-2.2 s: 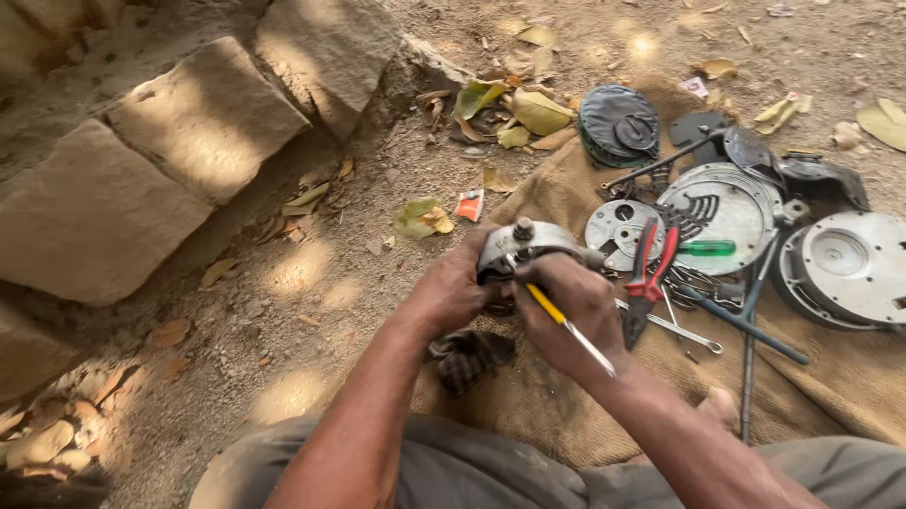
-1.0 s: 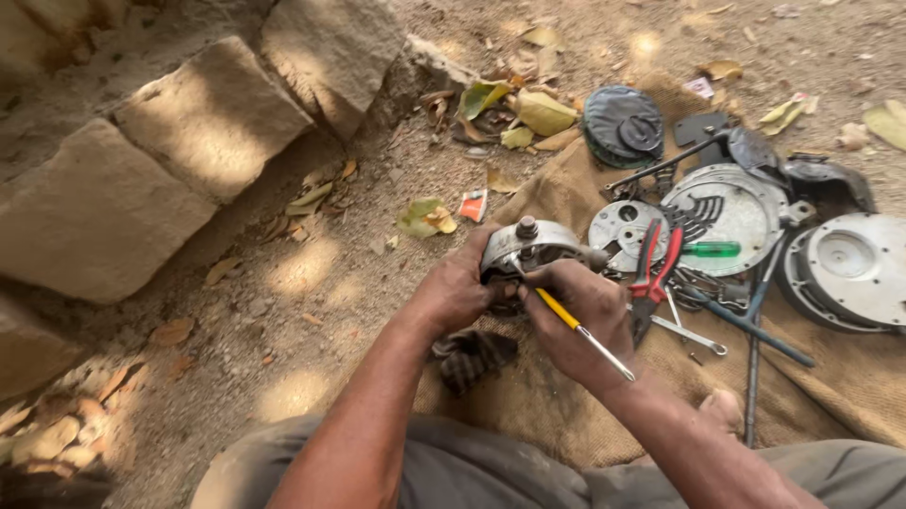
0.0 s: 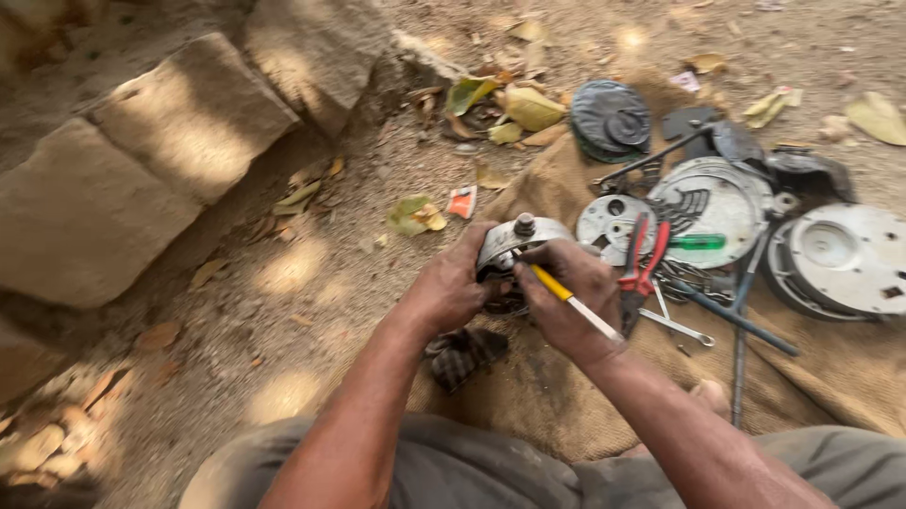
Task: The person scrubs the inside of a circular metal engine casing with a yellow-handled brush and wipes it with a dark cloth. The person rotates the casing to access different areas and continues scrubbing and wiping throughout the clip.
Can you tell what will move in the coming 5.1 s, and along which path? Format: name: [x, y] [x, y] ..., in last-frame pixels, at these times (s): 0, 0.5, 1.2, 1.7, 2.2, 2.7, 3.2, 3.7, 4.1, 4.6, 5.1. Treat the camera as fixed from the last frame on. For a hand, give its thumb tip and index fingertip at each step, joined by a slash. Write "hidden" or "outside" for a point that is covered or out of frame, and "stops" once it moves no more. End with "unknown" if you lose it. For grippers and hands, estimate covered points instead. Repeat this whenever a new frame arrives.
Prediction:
yellow-handled brush tool: [568, 297] [561, 310] [553, 313] [556, 299] [562, 307] [566, 318] [561, 326] [578, 304] [574, 307] [568, 297] [582, 294]

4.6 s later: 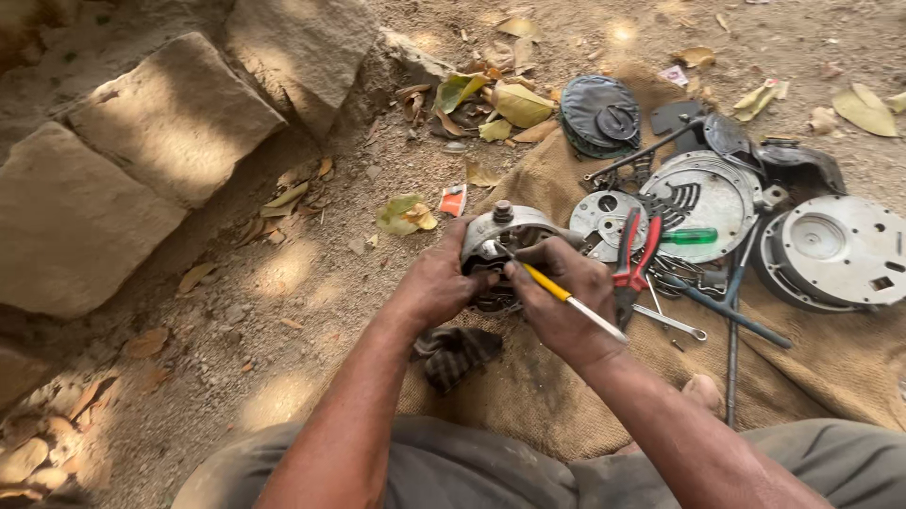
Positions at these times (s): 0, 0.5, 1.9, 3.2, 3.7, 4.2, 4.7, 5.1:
circular metal engine casing: [511, 254] [515, 256] [522, 258] [545, 270] [546, 272] [542, 274] [545, 270] [546, 265]
yellow-handled brush tool: [565, 296] [579, 293] [656, 260] [639, 252] [569, 340] [551, 337] [538, 323] [536, 337]
left hand: [499, 281]/[482, 219] [501, 282]/[484, 223] [501, 275]/[494, 233] [511, 263]/[507, 236] [497, 259]/[505, 238] stops
right hand: [516, 270]/[528, 268] [520, 272]/[527, 266] [630, 219]/[622, 224] [608, 214]/[598, 211] [524, 310]/[534, 311] [516, 316]/[523, 309] [510, 308]/[521, 309] [510, 308]/[520, 306]

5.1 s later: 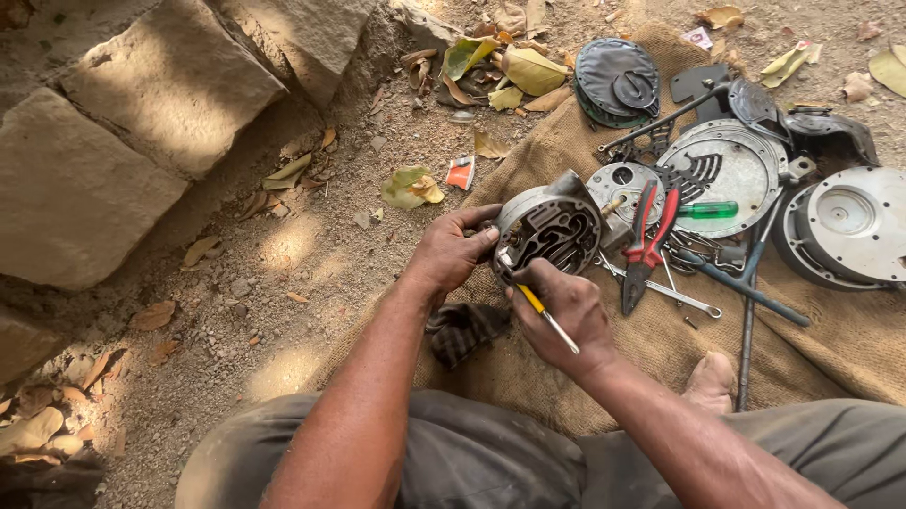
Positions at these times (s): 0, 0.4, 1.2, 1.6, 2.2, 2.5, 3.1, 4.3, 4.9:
yellow-handled brush tool: [539, 308] [547, 298] [539, 300] [540, 290] [544, 289] [556, 301] [559, 295] [575, 275] [556, 286]
right hand: [511, 278]/[522, 277] [513, 280]/[526, 275] [516, 276]/[523, 275] [514, 277]/[525, 271] [516, 279]/[527, 272] [523, 281]/[531, 276] [528, 281]/[533, 280] [532, 272]/[544, 274] [528, 273]/[536, 270]

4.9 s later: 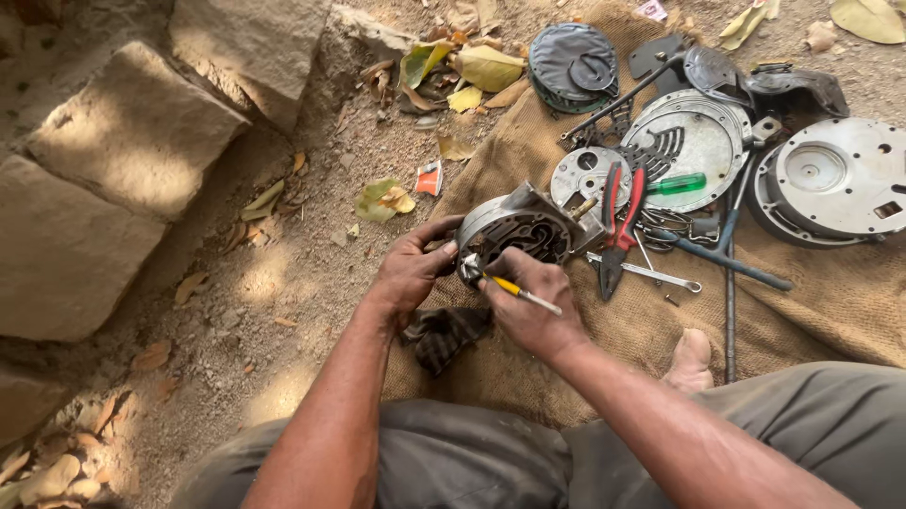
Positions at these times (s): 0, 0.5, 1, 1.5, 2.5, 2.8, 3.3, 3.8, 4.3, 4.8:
yellow-handled brush tool: [517, 291] [515, 295] [521, 294] [526, 280] [527, 269] [532, 263] [545, 256] [552, 239] [577, 204] [572, 195]
dark checked cloth: [444, 335] [444, 335] [444, 335] [444, 335] [444, 335] [444, 335] [444, 335] [444, 335] [444, 335] [438, 309]
left hand: [460, 245]/[467, 218] [457, 243]/[464, 219] [458, 247]/[465, 223] [458, 244]/[465, 219] [463, 245]/[469, 221] [462, 244]/[469, 220] [463, 244]/[472, 221] [465, 245]/[471, 221] [464, 249]/[468, 221] [452, 329]/[439, 303]
right hand: [487, 282]/[496, 278] [481, 286]/[486, 281] [485, 290]/[494, 283] [488, 276]/[497, 273] [487, 265]/[500, 268] [490, 259]/[499, 267] [494, 252]/[504, 271] [510, 238]/[515, 256] [541, 176]/[531, 184] [549, 172]/[549, 176]

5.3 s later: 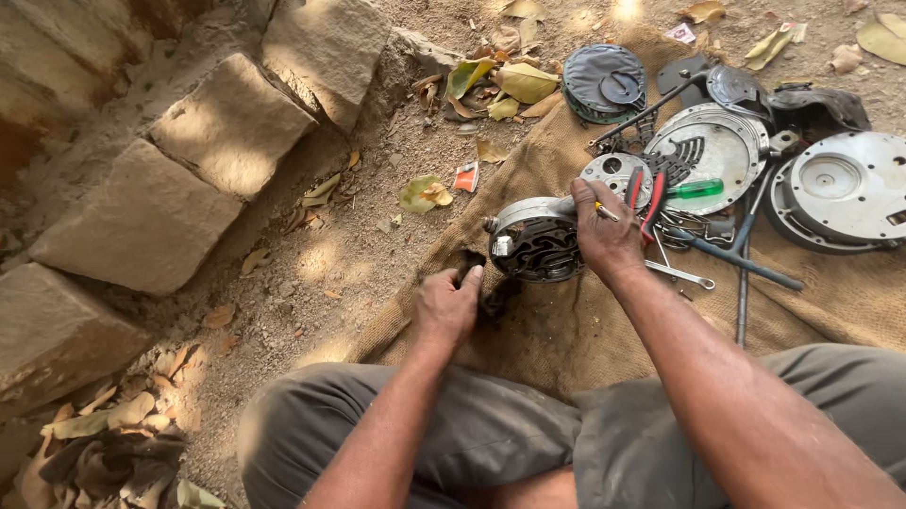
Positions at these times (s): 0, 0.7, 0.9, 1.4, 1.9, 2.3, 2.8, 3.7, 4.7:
circular metal engine casing: [538, 240] [530, 249] [528, 244] [528, 244] [526, 245] stops
yellow-handled brush tool: [600, 208] [583, 230] [575, 229] [571, 232] [570, 234] stops
dark checked cloth: [476, 286] [491, 258] [492, 253] [496, 263] [500, 261] [492, 269] [498, 272] [490, 277] [505, 274]
left hand: [478, 271]/[473, 294] [506, 297]/[487, 267] [507, 281]/[490, 271] [486, 280]/[480, 286] [512, 283]/[493, 265] [482, 295]/[483, 280] [539, 294]/[503, 262] [535, 301]/[500, 269] [477, 300]/[482, 257]
right hand: [580, 185]/[583, 189] [564, 197]/[568, 214] [552, 200]/[557, 218] [548, 207]/[551, 218] [546, 209]/[552, 212] [546, 213]/[554, 213] stops

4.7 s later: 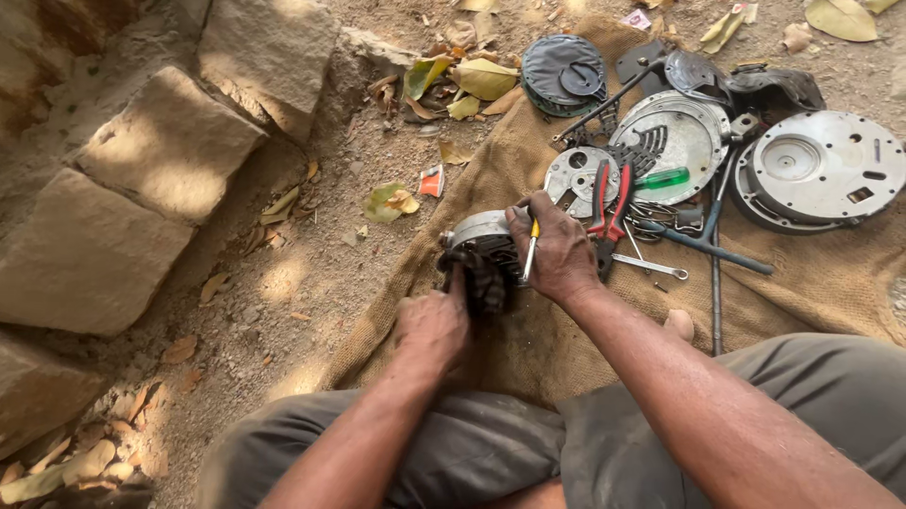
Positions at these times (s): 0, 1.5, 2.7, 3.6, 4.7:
circular metal engine casing: [490, 250] [500, 237] [499, 246] [459, 270] [446, 247]
yellow-handled brush tool: [534, 236] [544, 218] [547, 229] [546, 213] [537, 243]
dark checked cloth: [477, 277] [464, 246] [474, 276] [422, 322] [399, 230]
left hand: [452, 305]/[454, 260] [471, 277]/[474, 219] [461, 275]/[459, 268] [451, 263]/[424, 240] [435, 260]/[414, 241]
right hand: [513, 213]/[525, 215] [525, 196]/[542, 199] [521, 206]/[535, 206] [544, 181]/[518, 218] [498, 245]/[495, 235]

